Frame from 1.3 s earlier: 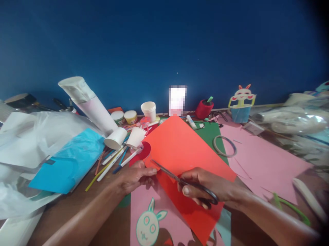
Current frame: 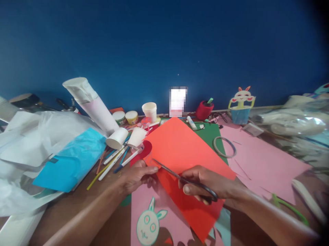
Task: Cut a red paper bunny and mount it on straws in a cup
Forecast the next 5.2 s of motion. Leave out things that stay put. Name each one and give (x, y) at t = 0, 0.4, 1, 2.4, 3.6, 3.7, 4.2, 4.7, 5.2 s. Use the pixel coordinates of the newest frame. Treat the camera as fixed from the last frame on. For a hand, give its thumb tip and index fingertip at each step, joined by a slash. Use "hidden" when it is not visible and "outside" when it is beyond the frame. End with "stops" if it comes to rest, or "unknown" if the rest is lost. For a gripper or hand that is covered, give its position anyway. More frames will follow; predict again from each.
black-handled scissors: (182, 180) (178, 177) (178, 176) (170, 177) (170, 177) (171, 177) (173, 178) (175, 178) (176, 177)
red paper sheet: (188, 167) (187, 170) (186, 182) (181, 176) (181, 176) (181, 176) (183, 175) stops
left hand: (160, 168)/(159, 171) (159, 163)/(162, 153) (160, 164)/(161, 158) (147, 150)/(150, 148) (155, 160)/(159, 153) (156, 160)/(160, 154) (158, 161)/(161, 156) stops
right hand: (183, 190)/(185, 192) (177, 183)/(175, 189) (179, 179)/(177, 189) (166, 178)/(167, 188) (169, 181)/(167, 188) (169, 181)/(167, 188) (172, 183)/(171, 189) (173, 185)/(174, 189) (175, 184)/(176, 189)

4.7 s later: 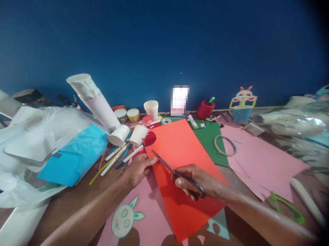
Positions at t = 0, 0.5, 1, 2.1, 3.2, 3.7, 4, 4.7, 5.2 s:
black-handled scissors: (176, 174) (177, 173) (176, 171) (180, 165) stops
left hand: (160, 158)/(162, 155) (160, 158)/(163, 155) (158, 157)/(162, 153) (161, 157)/(161, 160) (159, 157)/(160, 160) (161, 161)/(160, 163) stops
right hand: (174, 181)/(175, 185) (177, 180)/(177, 184) (175, 179)/(179, 184) (184, 174)/(184, 175) (186, 170)/(186, 170) (185, 172)/(185, 171) (185, 171)/(184, 171) (186, 175)/(184, 173) (187, 175)/(186, 172)

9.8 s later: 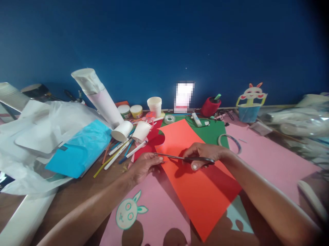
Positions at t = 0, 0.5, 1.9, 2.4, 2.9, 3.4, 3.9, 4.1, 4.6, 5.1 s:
black-handled scissors: (184, 159) (184, 159) (181, 161) (179, 161) (175, 163) (171, 164) stops
red paper sheet: (195, 171) (195, 174) (193, 180) (191, 180) (191, 180) stops
left hand: (164, 159)/(165, 160) (164, 159)/(165, 160) (159, 154)/(162, 155) (158, 153)/(159, 155) (159, 154)/(159, 157) (159, 155)/(161, 159) (159, 156)/(163, 159) stops
right hand: (194, 171)/(187, 167) (194, 171)/(191, 167) (188, 169)/(184, 170) (186, 170)/(183, 171) (184, 171)/(178, 174) (177, 171)/(174, 176) (174, 174)/(174, 178) (175, 173)/(174, 178) (174, 171)/(170, 176) (171, 171)/(172, 179)

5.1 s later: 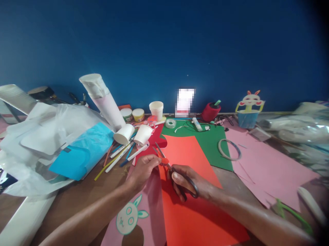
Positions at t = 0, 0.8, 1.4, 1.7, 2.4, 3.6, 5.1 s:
black-handled scissors: (171, 168) (170, 170) (171, 170) (171, 170) (171, 170) (177, 169) (181, 193)
red paper sheet: (194, 187) (193, 187) (193, 188) (194, 188) (194, 188) (195, 174) (205, 176)
left hand: (161, 159)/(165, 162) (160, 157)/(161, 163) (162, 159)/(161, 165) (162, 159)/(162, 164) (160, 157)/(161, 163) (161, 160)/(162, 163) (169, 173)/(167, 178)
right hand: (173, 174)/(174, 182) (172, 177)/(172, 183) (172, 176)/(171, 183) (172, 175)/(170, 183) (173, 175)/(174, 183) (177, 181)/(178, 170) (183, 201)/(180, 209)

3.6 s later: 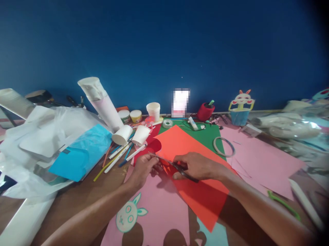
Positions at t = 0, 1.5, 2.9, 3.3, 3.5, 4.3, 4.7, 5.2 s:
black-handled scissors: (174, 166) (178, 189) (158, 172) (163, 165) stops
red paper sheet: (191, 171) (200, 172) (176, 149) (178, 151) stops
left hand: (159, 159)/(160, 162) (167, 171)/(164, 176) (148, 160)/(145, 164) (154, 156)/(152, 161) (155, 156)/(153, 162) (158, 157)/(155, 163) stops
right hand: (174, 177)/(175, 168) (180, 195)/(178, 204) (158, 187)/(161, 186) (164, 170)/(163, 178) (163, 170)/(164, 180) (163, 170)/(160, 179) (164, 170)/(158, 179) (163, 171)/(158, 179)

